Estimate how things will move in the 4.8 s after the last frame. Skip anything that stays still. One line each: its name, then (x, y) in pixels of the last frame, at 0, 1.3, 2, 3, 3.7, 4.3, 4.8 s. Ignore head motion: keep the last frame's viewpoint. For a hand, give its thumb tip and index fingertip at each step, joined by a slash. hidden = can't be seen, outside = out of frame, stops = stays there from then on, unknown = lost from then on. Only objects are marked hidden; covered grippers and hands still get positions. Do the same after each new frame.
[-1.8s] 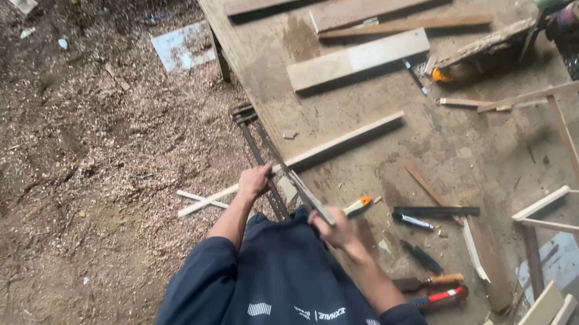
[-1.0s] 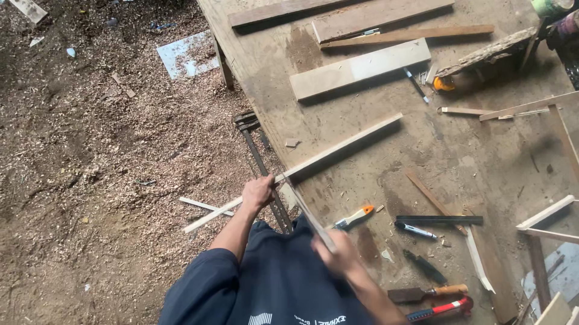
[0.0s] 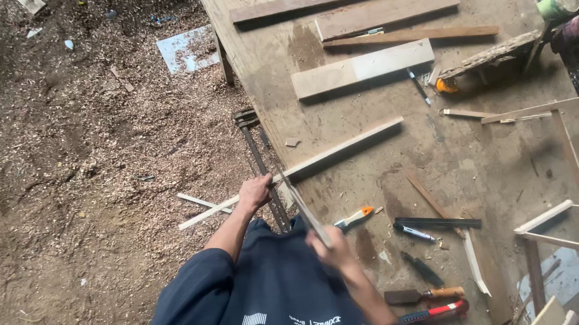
hand saw with wooden handle: (299, 200) (304, 198) (299, 194) (291, 186) (303, 204) (286, 180) (290, 185)
right hand: (312, 236)/(309, 240) (326, 242)/(321, 243) (324, 238)/(319, 241) (314, 229)/(309, 234) (328, 254)/(323, 259) (307, 221)/(303, 225) (314, 231)/(309, 235)

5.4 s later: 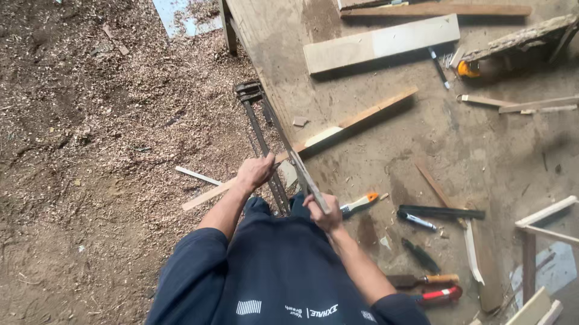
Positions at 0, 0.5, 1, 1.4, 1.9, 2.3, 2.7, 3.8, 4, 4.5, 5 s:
hand saw with wooden handle: (295, 160) (295, 158) (294, 161) (299, 168) (299, 174) (309, 184) (309, 178) (309, 181) (297, 161) (296, 157) (298, 164)
right hand: (312, 205)/(307, 207) (313, 204)/(309, 207) (313, 208)/(310, 211) (320, 211)/(315, 215) (318, 223)/(315, 224) (335, 243)/(331, 247) (336, 234)/(332, 233) (334, 235)/(327, 235) (312, 205)/(306, 205) (315, 204)/(310, 206) (313, 210)/(307, 213)

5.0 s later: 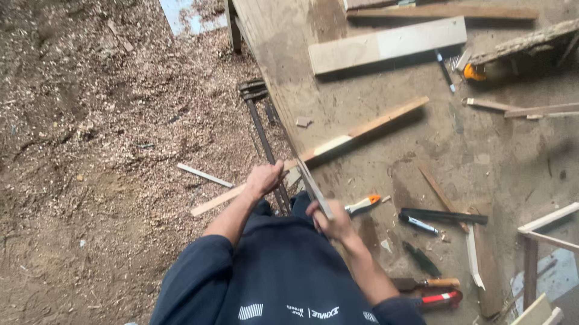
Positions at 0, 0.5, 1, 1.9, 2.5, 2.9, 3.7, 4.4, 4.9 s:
hand saw with wooden handle: (302, 168) (316, 176) (317, 166) (307, 158) (310, 154) (306, 153) (307, 147) (301, 145) (296, 138)
long thin pale wooden strip: (310, 155) (309, 154) (298, 156) stops
left hand: (287, 173)/(277, 169) (288, 166)/(281, 176) (286, 167)/(276, 165) (278, 165)/(275, 166) (276, 166)/(275, 166) (278, 165)/(275, 166) stops
right hand: (317, 214)/(311, 217) (336, 209)/(336, 193) (331, 187)/(338, 154) (317, 168)/(312, 156) (332, 167)/(336, 132) (321, 155)/(322, 131) (320, 154)/(319, 135) (311, 151)/(314, 137) (303, 142)/(311, 124)

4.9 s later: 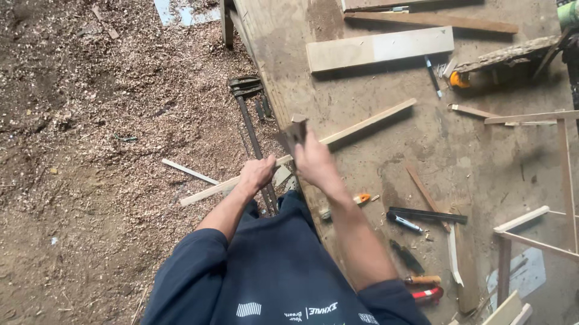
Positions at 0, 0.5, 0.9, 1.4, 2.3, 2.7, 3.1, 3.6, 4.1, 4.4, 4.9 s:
right hand: (299, 141)/(306, 123) (296, 137)/(296, 128) (298, 132)/(298, 133) (296, 138)/(295, 137) (303, 138)/(297, 140) (305, 139)/(304, 142) (307, 140)/(303, 144) (303, 136)/(301, 139) (297, 133)/(297, 134) (304, 138)/(302, 142) (309, 136)/(305, 141)

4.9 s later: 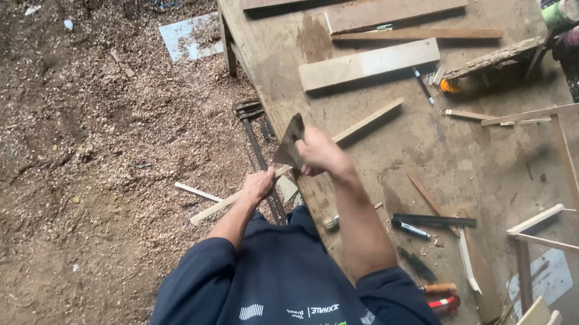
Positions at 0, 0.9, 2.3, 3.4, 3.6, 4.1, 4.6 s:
right hand: (302, 144)/(299, 150) (300, 149)/(296, 150) (303, 150)/(301, 157) (291, 148)/(287, 148) (306, 157)/(306, 163) (304, 158)/(302, 166) (297, 154)/(295, 161)

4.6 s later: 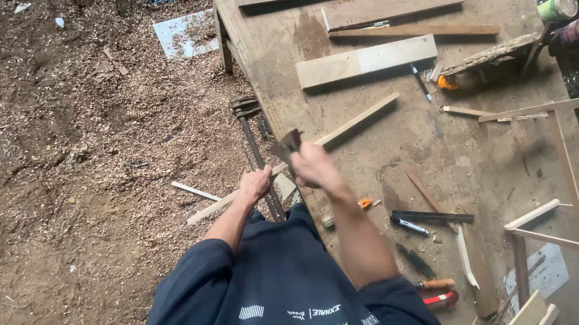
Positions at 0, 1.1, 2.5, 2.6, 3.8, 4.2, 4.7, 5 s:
right hand: (295, 152)/(293, 160) (293, 153)/(293, 155) (294, 152)/(292, 140) (295, 151)/(294, 136) (285, 145)/(280, 128) (291, 149)/(286, 139) (289, 147)/(289, 138) (307, 157)/(298, 145)

